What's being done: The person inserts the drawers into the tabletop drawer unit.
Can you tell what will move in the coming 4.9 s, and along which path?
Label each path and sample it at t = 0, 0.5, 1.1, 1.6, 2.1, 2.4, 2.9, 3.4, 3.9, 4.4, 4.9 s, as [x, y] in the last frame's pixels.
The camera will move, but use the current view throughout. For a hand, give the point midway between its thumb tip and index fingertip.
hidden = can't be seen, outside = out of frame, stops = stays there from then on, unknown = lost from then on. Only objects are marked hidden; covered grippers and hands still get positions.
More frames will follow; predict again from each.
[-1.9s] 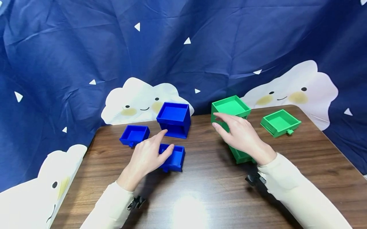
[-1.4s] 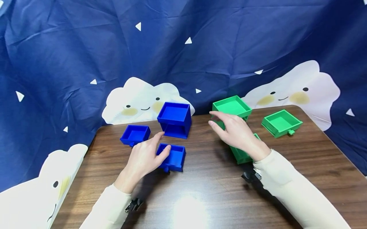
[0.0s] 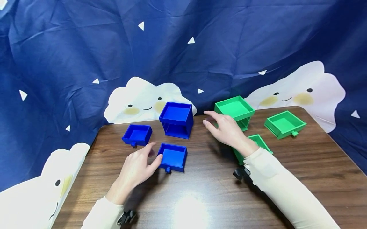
left hand: [163, 150] [163, 154] [162, 160] [165, 167] [167, 169] [169, 171] [172, 173] [174, 172] [175, 171] [174, 169] [172, 165]
right hand: [209, 117] [206, 117] [202, 116] [198, 114] [193, 114] [191, 111] stops

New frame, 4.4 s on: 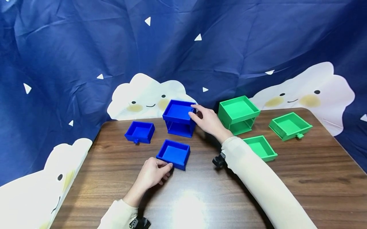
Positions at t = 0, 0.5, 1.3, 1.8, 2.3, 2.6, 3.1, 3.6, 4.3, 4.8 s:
blue drawer with knob: [174, 155] [173, 153] [172, 151] [172, 146] [173, 142] [173, 141] [175, 139] stops
left hand: [176, 167] [174, 164] [173, 160] [173, 155] [175, 152] [176, 150] [177, 147] [178, 146] stops

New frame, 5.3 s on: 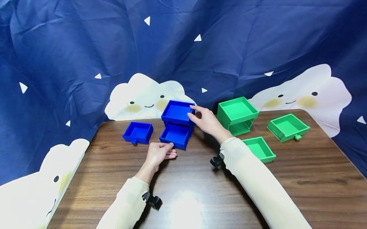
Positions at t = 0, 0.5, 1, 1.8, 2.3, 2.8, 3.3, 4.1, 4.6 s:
left hand: [179, 146] [180, 144] [181, 142] [182, 140] [182, 137] [183, 136] [183, 136] [183, 135] [176, 140]

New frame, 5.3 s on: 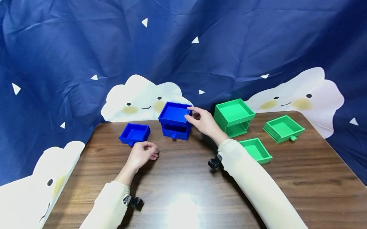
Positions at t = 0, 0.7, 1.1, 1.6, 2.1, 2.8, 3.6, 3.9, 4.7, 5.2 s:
left hand: [161, 147] [155, 149] [150, 149] [145, 148] [140, 147] [136, 145] [138, 144] stops

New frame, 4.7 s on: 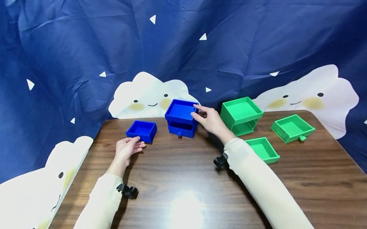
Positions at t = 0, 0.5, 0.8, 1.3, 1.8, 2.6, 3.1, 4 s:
blue drawer with knob: [142, 131] [143, 132] [144, 132] [147, 133] [149, 133] [155, 134] [158, 134] [165, 133]
left hand: [145, 138] [146, 139] [147, 140] [149, 141] [152, 142] [157, 143] [161, 143] [168, 143]

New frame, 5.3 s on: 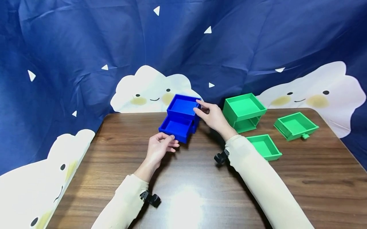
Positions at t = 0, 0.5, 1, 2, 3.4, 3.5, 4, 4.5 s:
blue drawer with knob: [175, 128] [176, 128] [178, 127] [180, 124] [181, 121] stops
left hand: [178, 138] [180, 136] [182, 135] [183, 129] [186, 124] stops

